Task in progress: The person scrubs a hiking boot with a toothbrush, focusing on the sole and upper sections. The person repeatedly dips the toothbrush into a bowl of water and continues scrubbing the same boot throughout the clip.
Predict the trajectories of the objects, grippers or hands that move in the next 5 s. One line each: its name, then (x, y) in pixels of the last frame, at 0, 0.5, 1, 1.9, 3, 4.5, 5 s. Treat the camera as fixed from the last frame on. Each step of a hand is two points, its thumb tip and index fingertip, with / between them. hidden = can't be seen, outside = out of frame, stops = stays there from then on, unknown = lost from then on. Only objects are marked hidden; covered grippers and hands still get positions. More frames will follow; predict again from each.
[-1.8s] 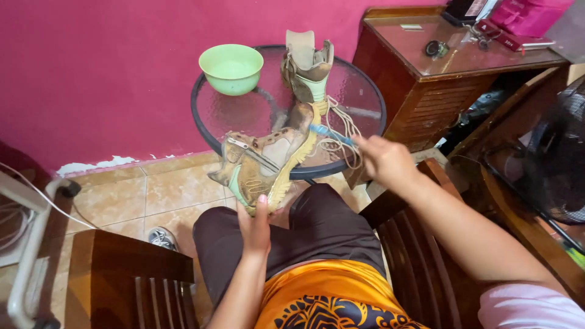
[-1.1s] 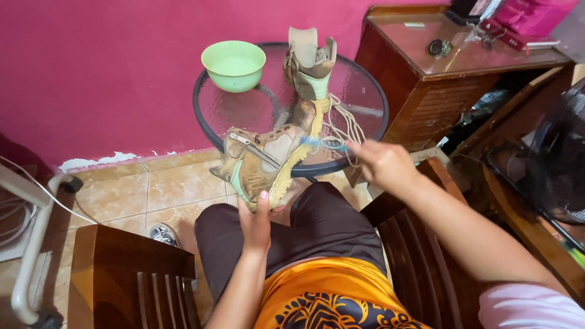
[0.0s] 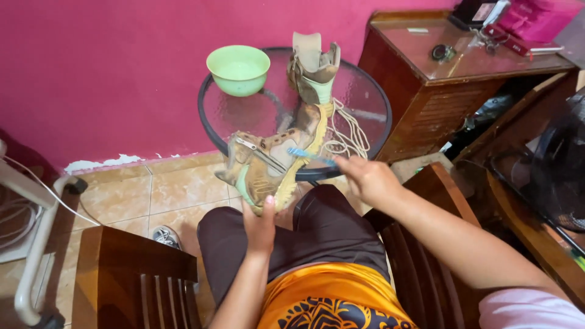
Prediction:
tan hiking boot with yellow sole: (274, 160) (281, 165) (289, 166) (294, 167) (280, 164) (283, 165) (279, 162)
left hand: (273, 190)/(249, 179) (293, 196)/(256, 185) (300, 201)/(257, 188) (300, 208)/(262, 187) (283, 203)/(255, 189) (287, 196)/(258, 183) (283, 196)/(259, 182)
right hand: (348, 174)/(336, 163) (349, 172)/(341, 160) (347, 169)/(338, 162) (335, 173)/(324, 164) (342, 181)/(334, 172) (355, 168)/(345, 158) (344, 177)/(333, 163)

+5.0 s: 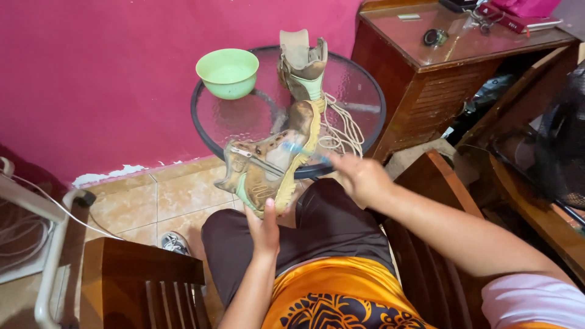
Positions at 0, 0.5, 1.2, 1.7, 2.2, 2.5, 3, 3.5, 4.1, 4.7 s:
blue toothbrush: (308, 154) (292, 182) (309, 160) (322, 144) (322, 138) (324, 138) (306, 164) (322, 135) (308, 155) (300, 165)
left hand: (278, 195)/(255, 182) (263, 197)/(255, 190) (267, 196)/(251, 189) (268, 195)/(249, 187) (267, 196)/(250, 190) (269, 200)/(255, 195) (266, 199)/(251, 192) (267, 201)/(255, 194) (271, 201)/(258, 195) (273, 198)/(254, 189)
right hand: (339, 172)/(327, 159) (331, 190)/(316, 181) (346, 171)/(330, 161) (352, 161)/(341, 151) (355, 156)/(345, 142) (355, 156)/(346, 142) (343, 175)/(328, 161) (355, 155)/(343, 138) (345, 167)/(328, 152) (338, 172)/(324, 162)

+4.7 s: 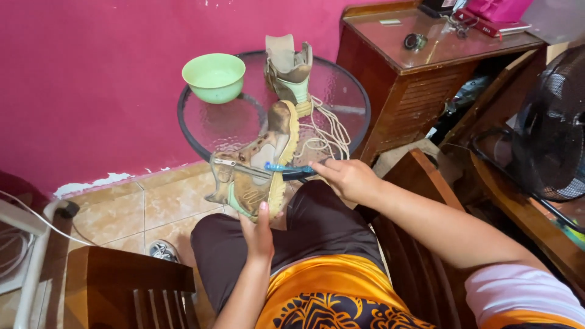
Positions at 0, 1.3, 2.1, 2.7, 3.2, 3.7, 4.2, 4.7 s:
blue toothbrush: (290, 168) (305, 147) (290, 165) (313, 134) (294, 168) (297, 160) (317, 135) (295, 176)
right hand: (327, 174)/(313, 165) (327, 159)/(322, 151) (318, 176)/(310, 167) (331, 150)/(327, 142) (316, 178)/(313, 171) (326, 171)/(320, 163) (337, 152)/(333, 141) (323, 184)/(317, 177)

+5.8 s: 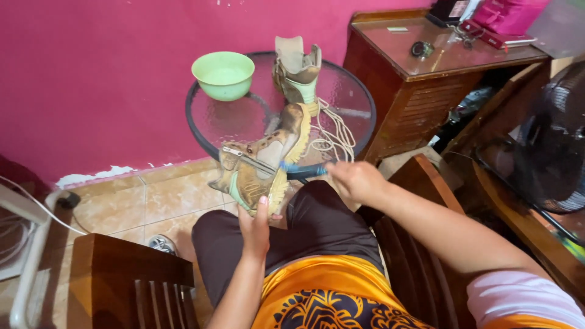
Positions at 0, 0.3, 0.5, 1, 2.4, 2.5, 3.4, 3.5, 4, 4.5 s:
tan hiking boot with yellow sole: (264, 162) (267, 160) (267, 161) (267, 162) (269, 161) (269, 162) (276, 165) stops
blue toothbrush: (304, 168) (315, 149) (313, 148) (319, 142) (324, 133) (317, 143) (322, 139) (318, 146) (320, 143) (302, 164)
left hand: (264, 195)/(251, 189) (268, 196)/(252, 188) (268, 194)/(253, 186) (273, 191)/(247, 180) (274, 194)/(247, 188) (276, 195)/(247, 189) (282, 201)/(249, 189) stops
right hand: (333, 179)/(330, 172) (339, 166)/(338, 159) (342, 162)/(340, 157) (345, 163)/(340, 152) (344, 155)/(341, 147) (339, 162)/(337, 155) (349, 154)/(347, 151) (346, 167)/(344, 162) (346, 160)/(345, 157) (334, 179)/(331, 173)

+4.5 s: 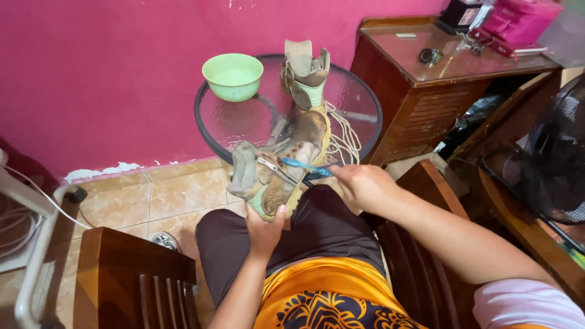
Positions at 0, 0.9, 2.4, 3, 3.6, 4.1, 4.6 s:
tan hiking boot with yellow sole: (280, 168) (284, 168) (275, 163) stops
blue toothbrush: (307, 166) (317, 155) (304, 163) (311, 161) (322, 139) (310, 162) (312, 158)
left hand: (288, 203)/(253, 191) (288, 208)/(259, 191) (281, 198)/(253, 186) (274, 193)/(247, 190) stops
right hand: (339, 182)/(336, 176) (344, 173)/(343, 169) (332, 176)/(323, 167) (342, 169)/(337, 161) (343, 157)/(339, 147) (337, 178)/(334, 173) (339, 169)/(331, 159)

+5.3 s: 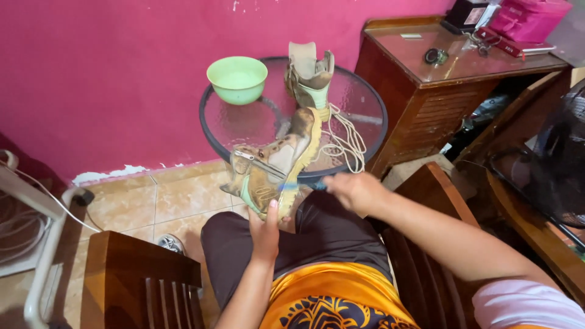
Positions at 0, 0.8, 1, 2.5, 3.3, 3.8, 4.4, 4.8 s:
tan hiking boot with yellow sole: (274, 165) (273, 165) (271, 159) (272, 161) (274, 165) (278, 163) (277, 164) (287, 166)
blue toothbrush: (303, 186) (305, 176) (299, 197) (303, 181) (328, 145) (324, 146) (324, 144) (334, 138)
left hand: (275, 198)/(259, 191) (266, 194)/(257, 189) (261, 192)/(258, 186) (261, 195)/(253, 187) (264, 190)/(247, 184) (271, 196)/(248, 184) (273, 195)/(252, 181) (280, 200)/(255, 183)
right hand: (329, 191)/(330, 189) (332, 188)/(328, 179) (327, 205)/(322, 198) (332, 191)/(327, 183) (355, 162)/(350, 154) (353, 167)/(350, 160) (347, 163)/(346, 154) (359, 155)/(354, 147)

